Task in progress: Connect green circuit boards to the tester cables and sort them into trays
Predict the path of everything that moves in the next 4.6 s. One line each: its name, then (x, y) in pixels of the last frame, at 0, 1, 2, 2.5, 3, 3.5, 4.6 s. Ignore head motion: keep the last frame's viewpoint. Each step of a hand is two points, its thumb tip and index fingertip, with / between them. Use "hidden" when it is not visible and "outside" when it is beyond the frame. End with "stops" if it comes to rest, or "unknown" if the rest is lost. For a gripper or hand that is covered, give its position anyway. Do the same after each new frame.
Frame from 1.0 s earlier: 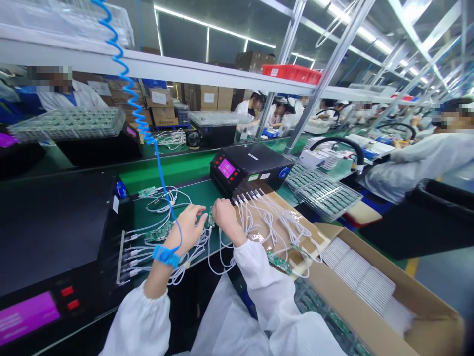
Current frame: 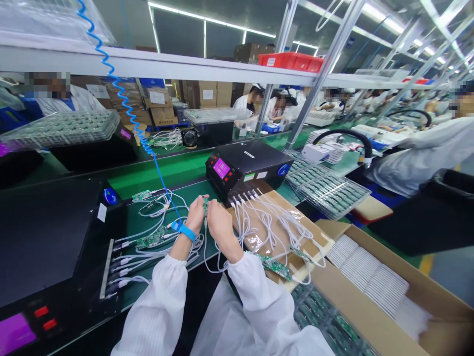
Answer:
green circuit board: (205, 207) (192, 199) (209, 208) (217, 212) (215, 212) (209, 205) (234, 243)
green circuit board: hidden hidden hidden (219, 213) (216, 216) (208, 207) hidden
white tester cable: (212, 265) (214, 262) (218, 250) stops
white tester cable: (236, 239) (236, 239) (239, 222) (239, 223) (239, 230) (239, 232) (242, 222)
left hand: (203, 192)/(209, 197) (184, 190)/(192, 189) (225, 206)/(222, 210) (220, 203)/(220, 207) (214, 201)/(216, 203) (210, 195)/(211, 198) (245, 240)/(242, 239)
right hand: (210, 206)/(210, 208) (203, 218)/(204, 220) (220, 209)/(221, 209) (221, 218)/(221, 220) (217, 227)/(213, 233) (216, 230)/(215, 224) (248, 252)/(247, 253)

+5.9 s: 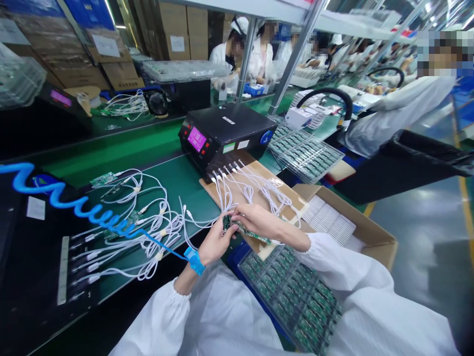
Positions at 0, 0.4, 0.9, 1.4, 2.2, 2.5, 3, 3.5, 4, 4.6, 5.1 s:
green circuit board: (226, 223) (227, 223) (224, 226) (221, 226) (220, 223) (220, 222) (220, 221) (216, 217) (228, 241) (232, 233) (253, 221)
green circuit board: (238, 226) (239, 225) (235, 224) (233, 223) (233, 221) (233, 220) (232, 220) (229, 216) (231, 241) hidden hidden
left hand: (239, 224)/(237, 216) (239, 223)/(236, 214) (234, 222)/(230, 212) (232, 223)/(229, 212) (230, 220)/(228, 210) (231, 218)/(228, 209) (229, 217)/(227, 208) (224, 211)/(222, 203) (233, 220)/(239, 222) (246, 229)/(242, 232) (270, 226)/(263, 213)
right hand: (233, 217)/(234, 221) (233, 216)/(232, 220) (241, 238)/(247, 230) (244, 236)/(244, 232) (243, 231)/(244, 234) (243, 231)/(243, 233) (241, 231)/(244, 234) (243, 234)/(241, 235) (243, 234)/(241, 221) (249, 232)/(253, 231) (260, 218)/(262, 225)

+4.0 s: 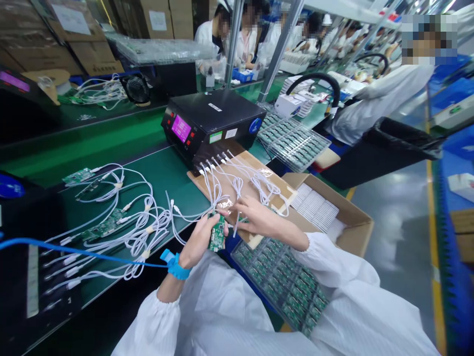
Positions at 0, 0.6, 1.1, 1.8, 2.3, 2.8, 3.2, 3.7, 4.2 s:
green circuit board: (217, 234) (221, 225) (243, 212) (236, 212) (235, 213) (237, 212) (248, 212) (260, 201) (258, 197)
green circuit board: (269, 208) (269, 208) (269, 208) (269, 208) (269, 208) (269, 208) (266, 206) (263, 193) (260, 191)
white tester cable: (273, 186) (273, 186) (273, 186) (273, 186) (273, 186) (273, 186) (271, 182) (263, 179) (258, 176)
left hand: (222, 213)/(228, 214) (236, 220)/(232, 223) (259, 216)/(253, 204) (250, 208)/(244, 201) (249, 207)/(242, 201) (233, 193)/(233, 194) (250, 192)/(246, 192) (273, 193)/(265, 186) (266, 191)/(263, 186)
right hand: (234, 225)/(230, 213) (239, 223)/(243, 222) (249, 209)/(251, 216) (256, 228)/(260, 225) (259, 222)/(252, 222) (265, 241)/(252, 221) (266, 204)/(259, 204) (266, 193)/(263, 196) (263, 190)/(268, 198)

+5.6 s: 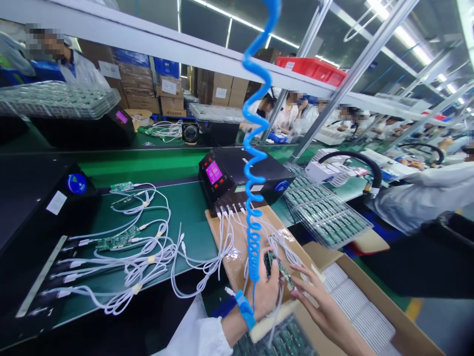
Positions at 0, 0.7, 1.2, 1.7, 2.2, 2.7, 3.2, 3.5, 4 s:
green circuit board: (271, 265) (222, 345) outside outside outside outside outside hidden hidden
green circuit board: (286, 277) (230, 341) hidden hidden hidden hidden hidden hidden hidden
white tester cable: (285, 247) (293, 254) stops
left hand: (279, 256)/(274, 250) outside/(236, 310) outside outside outside/(201, 343) outside/(195, 345) outside/(199, 351) outside/(199, 353) outside
right hand: (294, 292)/(286, 280) (239, 334)/(227, 314) unknown

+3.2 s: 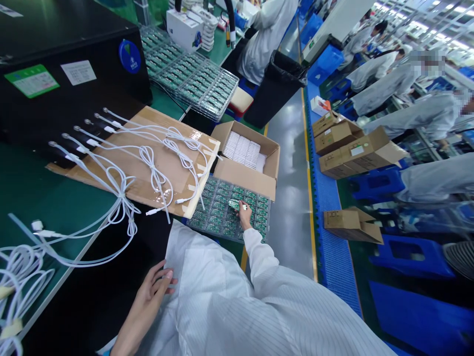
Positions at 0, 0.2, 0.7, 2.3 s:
left hand: (171, 266)/(166, 259) (171, 266)/(167, 259) (175, 266)/(169, 260) (181, 268)/(176, 262)

